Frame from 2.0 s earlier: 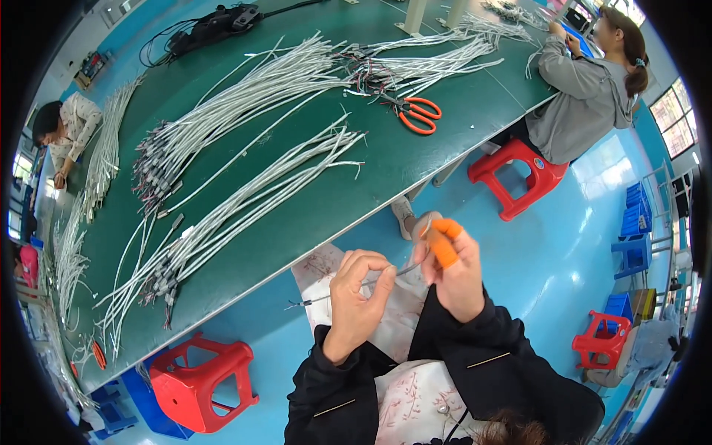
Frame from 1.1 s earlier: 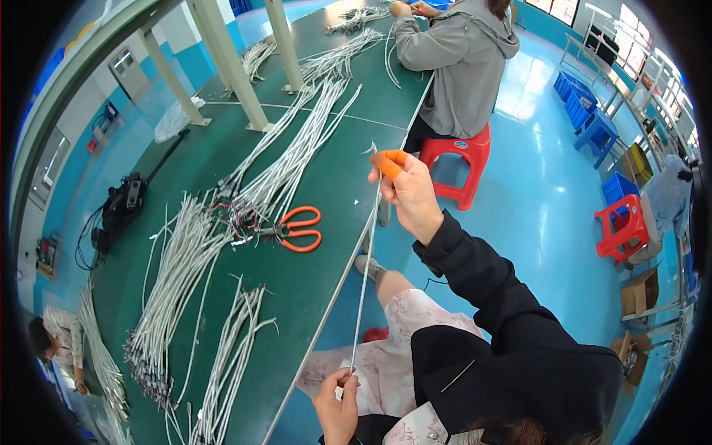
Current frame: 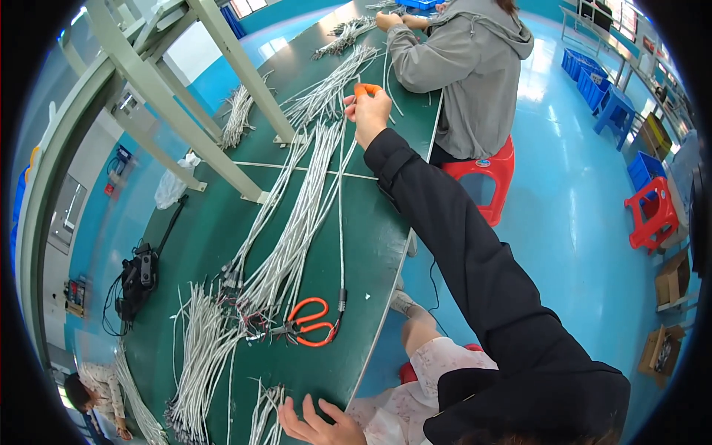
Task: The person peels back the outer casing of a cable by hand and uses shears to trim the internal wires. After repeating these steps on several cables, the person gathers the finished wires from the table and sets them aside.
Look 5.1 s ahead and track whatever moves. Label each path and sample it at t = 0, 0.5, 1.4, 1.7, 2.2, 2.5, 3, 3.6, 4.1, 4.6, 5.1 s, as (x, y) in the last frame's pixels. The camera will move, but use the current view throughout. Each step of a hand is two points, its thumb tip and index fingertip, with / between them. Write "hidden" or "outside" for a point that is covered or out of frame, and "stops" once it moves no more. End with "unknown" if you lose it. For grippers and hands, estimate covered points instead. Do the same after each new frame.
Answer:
white cable with dark connector: (340, 211) (350, 206) (358, 206) (362, 194) (363, 192) (359, 193) (355, 193) (335, 228) outside outside outside
left hand: (315, 405)/(308, 401) (323, 408)/(321, 404) (323, 409)/(325, 406) (324, 409)/(326, 406) (326, 409)/(327, 405) (326, 409)/(328, 405) (325, 408)/(327, 403) (329, 405)/(313, 398) outside outside outside
right hand: (357, 87)/(356, 86) (357, 92)/(357, 93) (358, 88)/(354, 91) (352, 88)/(349, 93) (354, 86)/(358, 90) (352, 87)/(352, 90) (339, 93)/(338, 94) (349, 125)/(321, 134) outside outside outside

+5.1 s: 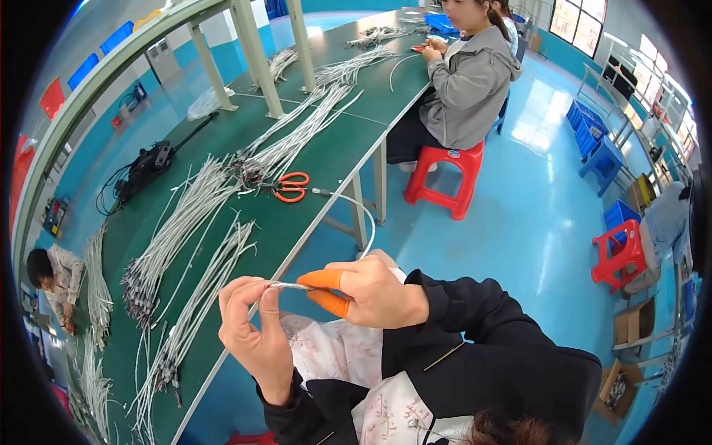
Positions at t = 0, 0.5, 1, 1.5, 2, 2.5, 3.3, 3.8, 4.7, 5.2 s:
white cable with dark connector: (372, 228) (356, 236) (352, 241) (379, 240) (369, 247) (310, 257) (313, 288) (320, 252) (305, 323) (321, 334)
left hand: (273, 285)/(269, 287) (300, 280)/(295, 276) (312, 292)/(307, 280) (330, 311)/(325, 303) (336, 349)/(337, 344) (293, 285)/(294, 283) (303, 279)/(294, 270) (301, 285)/(295, 281) (295, 285)/(296, 275) (311, 291)/(303, 280)
right hand: (318, 296)/(309, 282) (330, 298)/(328, 291) (332, 294)/(329, 295) (347, 300)/(342, 289) (360, 329)/(356, 322) (316, 295)/(317, 303) (327, 260)/(317, 277) (315, 286)/(312, 286) (325, 285)/(322, 285) (324, 287)/(323, 288)

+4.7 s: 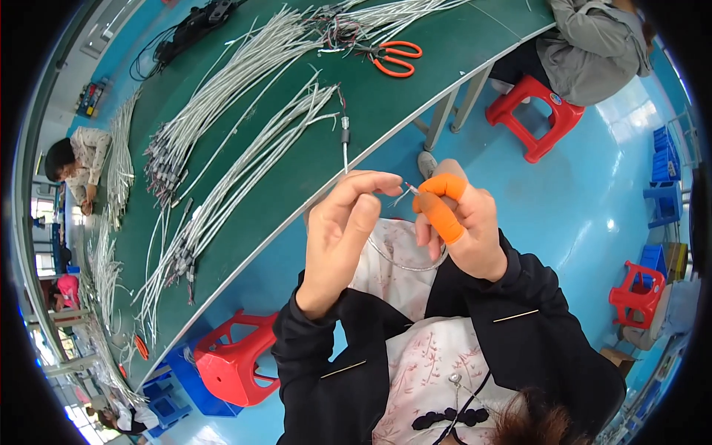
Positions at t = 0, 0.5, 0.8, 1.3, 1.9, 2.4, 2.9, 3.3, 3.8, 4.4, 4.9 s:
white cable with dark connector: (380, 254) (397, 273) (404, 285) (380, 268) (388, 286) (375, 270) (390, 286) (389, 290) (416, 242) (354, 241) (361, 259)
left hand: (387, 203)/(388, 185) (398, 210)/(393, 194) (390, 206)/(386, 194) (389, 217)/(387, 207) (387, 212)/(384, 202) (386, 224)/(385, 214) (383, 214)/(383, 208) (381, 208)/(383, 201) (384, 254)/(376, 244) (297, 294)/(289, 277) (356, 238)/(341, 217)
right hand: (423, 210)/(416, 206) (417, 209)/(414, 209) (417, 206)/(405, 217) (410, 218)/(403, 213) (412, 210)/(402, 220) (405, 221)/(403, 215) (405, 220)/(399, 213) (410, 211)/(401, 213) (547, 143)/(526, 127) (432, 155)/(413, 154) (367, 232)/(360, 223)

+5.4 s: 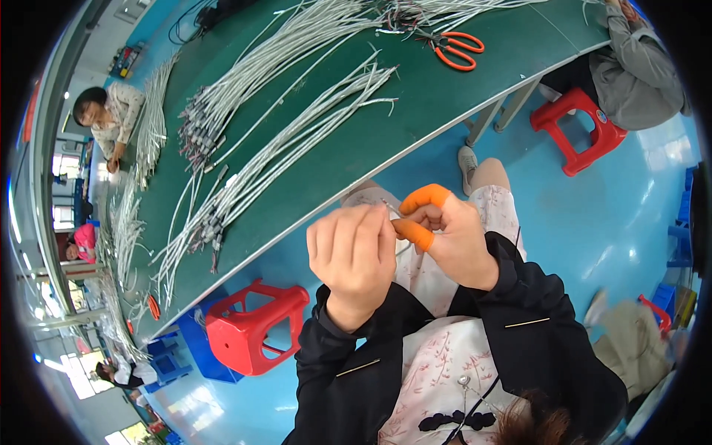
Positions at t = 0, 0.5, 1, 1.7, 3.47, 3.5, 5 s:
white cable with dark connector: (400, 250) (375, 255) (360, 300) (401, 234) (325, 238) (315, 238) (302, 166)
left hand: (380, 217)/(381, 211) (354, 261)/(354, 257) (351, 303)/(353, 299) (389, 238)/(395, 232) (287, 273)/(288, 262) (275, 272)/(274, 261) (342, 20)/(343, 17)
right hand: (402, 221)/(404, 210) (374, 260)/(378, 253) (369, 307)/(364, 296) (409, 240)/(402, 250) (413, 165)/(400, 167) (409, 161)/(395, 163) (374, 125)/(362, 121)

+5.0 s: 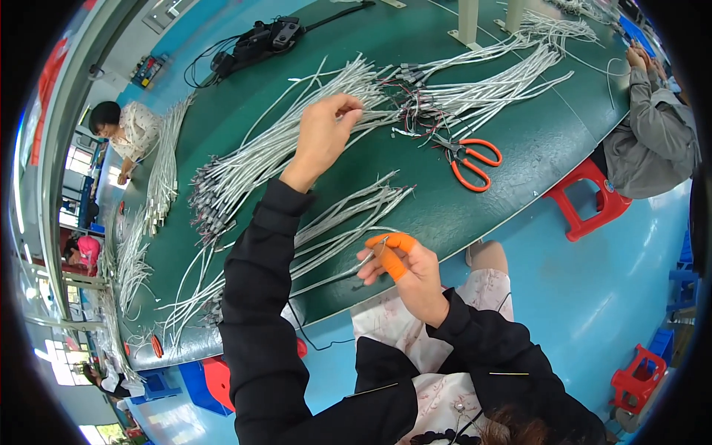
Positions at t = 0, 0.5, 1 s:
white cable with dark connector: (311, 287) (291, 294) (303, 319)
white cable with dark connector: (334, 118) (200, 159) outside
left hand: (359, 114)/(361, 109) (152, 153)/(160, 142) (197, 432)/(186, 433)
right hand: (382, 252)/(371, 244) (382, 241)/(370, 235) (392, 268)/(375, 261)

